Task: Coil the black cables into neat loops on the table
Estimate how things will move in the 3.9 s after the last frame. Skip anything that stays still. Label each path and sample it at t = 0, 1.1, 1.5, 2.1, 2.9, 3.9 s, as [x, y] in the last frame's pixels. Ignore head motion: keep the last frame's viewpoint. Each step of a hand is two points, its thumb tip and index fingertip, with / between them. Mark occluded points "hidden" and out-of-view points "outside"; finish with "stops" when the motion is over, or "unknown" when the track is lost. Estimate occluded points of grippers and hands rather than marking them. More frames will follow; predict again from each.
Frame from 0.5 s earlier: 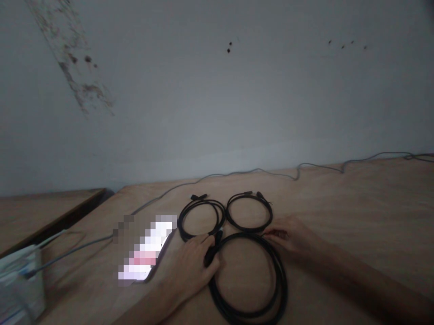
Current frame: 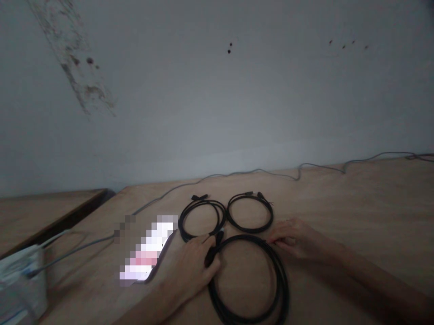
left hand: [216, 256]/[218, 248] [217, 255]/[219, 248] [216, 256]/[218, 246] [216, 256]/[219, 247] [216, 253]/[219, 242] [219, 259]/[205, 265]
right hand: [270, 241]/[261, 249] [267, 227]/[268, 239] [265, 238]/[272, 243] unknown

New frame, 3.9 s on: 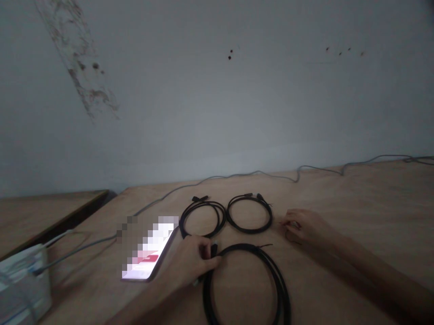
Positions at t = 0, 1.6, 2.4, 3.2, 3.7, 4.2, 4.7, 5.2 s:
coiled black cable: [246, 287] [237, 279] [237, 280] [244, 276] [245, 279] [244, 283] [243, 284] [242, 288]
thin black twist tie: [282, 226] [278, 227] [280, 239] [280, 241] [277, 241] [264, 237] stops
left hand: [219, 259]/[206, 264] [220, 251]/[209, 270] [212, 248]/[215, 235] [221, 237]/[217, 242] [221, 248]/[216, 245] [221, 254]/[211, 260] [221, 254]/[216, 254] [215, 260]/[212, 257]
right hand: [287, 226]/[285, 230] [285, 221]/[286, 225] [282, 232]/[280, 235] [278, 231]/[281, 237] [276, 231]/[276, 237] [263, 229]/[263, 233] stops

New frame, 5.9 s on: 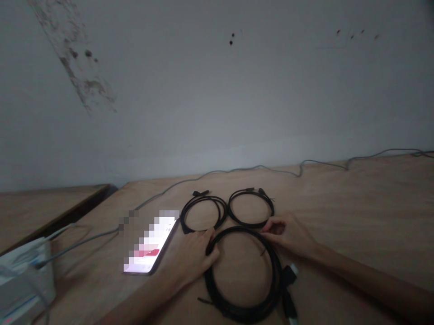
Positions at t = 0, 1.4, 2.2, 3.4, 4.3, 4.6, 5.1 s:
thin black twist tie: [264, 247] [258, 237] [257, 239] [256, 230] stops
left hand: [217, 245]/[213, 247] [215, 244]/[224, 229] [215, 247]/[225, 230] [216, 247]/[225, 230] [216, 254]/[228, 234] stops
right hand: [259, 232]/[263, 236] [261, 228]/[267, 234] [259, 232]/[261, 236] [261, 239]/[258, 243] [256, 230]/[257, 233] [253, 237]/[256, 234] [256, 237]/[254, 229]

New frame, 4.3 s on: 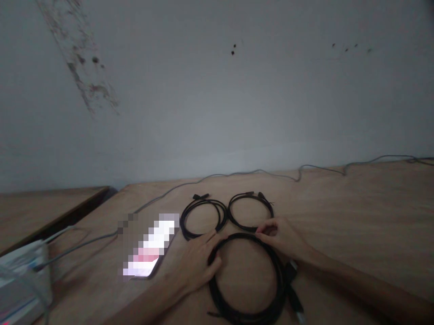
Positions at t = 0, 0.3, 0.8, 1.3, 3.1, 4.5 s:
right hand: [256, 234]/[257, 237] [253, 241]/[256, 238] [256, 241]/[254, 233] [254, 239]/[255, 235] [264, 240]/[261, 244] [261, 230]/[260, 231]

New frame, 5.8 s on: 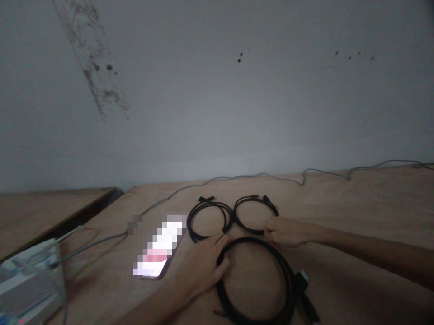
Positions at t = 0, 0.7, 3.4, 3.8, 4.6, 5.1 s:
coiled black cable: [256, 282] [258, 275] [264, 239] [264, 238] [256, 213] [257, 213]
left hand: [226, 259]/[236, 242] [229, 248]/[222, 257] [220, 252]/[213, 266] stops
right hand: [265, 239]/[270, 250] [258, 228]/[263, 238] [271, 271]/[271, 271] [274, 267]/[270, 268] [278, 224]/[263, 222] [269, 232]/[264, 225]

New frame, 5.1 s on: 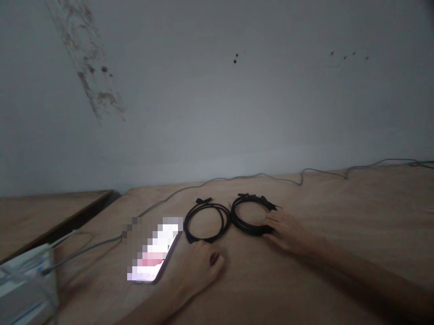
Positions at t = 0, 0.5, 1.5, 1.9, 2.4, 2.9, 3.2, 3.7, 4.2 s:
coiled black cable: [207, 222] [207, 222] [207, 227] [209, 234] [213, 250] [222, 271] [224, 272] [237, 279] [239, 280]
thin black twist tie: hidden [292, 239] [287, 233] [287, 235] [279, 235] [275, 238] stops
left hand: [217, 257]/[212, 269] [218, 253]/[217, 259] [215, 247]/[221, 238] [222, 254]/[223, 250] [232, 278]/[236, 269] [202, 239]/[204, 226] [204, 241]/[205, 230] [218, 250]/[218, 243] [218, 250]/[219, 245]
right hand: [266, 233]/[261, 226] [287, 225]/[279, 225] [291, 229]/[292, 231] [295, 233]/[290, 236] [284, 231]/[282, 233] [279, 233]/[280, 238] [279, 233]/[278, 236] [277, 232]/[275, 237] [280, 232]/[279, 237]

